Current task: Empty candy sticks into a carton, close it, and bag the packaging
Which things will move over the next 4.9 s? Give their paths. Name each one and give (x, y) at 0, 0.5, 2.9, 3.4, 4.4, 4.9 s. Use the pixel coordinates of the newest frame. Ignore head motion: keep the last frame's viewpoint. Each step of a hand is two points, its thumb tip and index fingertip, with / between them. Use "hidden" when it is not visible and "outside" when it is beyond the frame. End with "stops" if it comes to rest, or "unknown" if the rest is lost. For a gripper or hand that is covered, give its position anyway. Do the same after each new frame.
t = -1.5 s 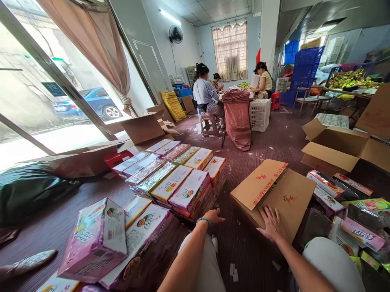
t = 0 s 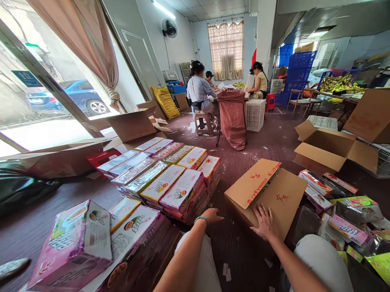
brown cardboard carton with red tape: (266, 195) (266, 194) (268, 196) (274, 195) (275, 198) (268, 196)

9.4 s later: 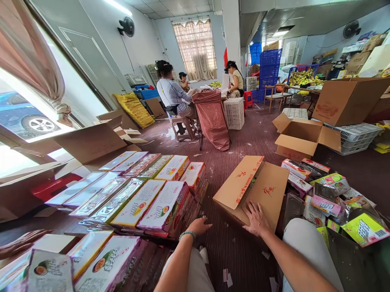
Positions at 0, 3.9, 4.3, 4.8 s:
right hand: (241, 227)/(242, 207) (260, 208)/(266, 201) (261, 209)/(266, 201) (262, 207)/(271, 201)

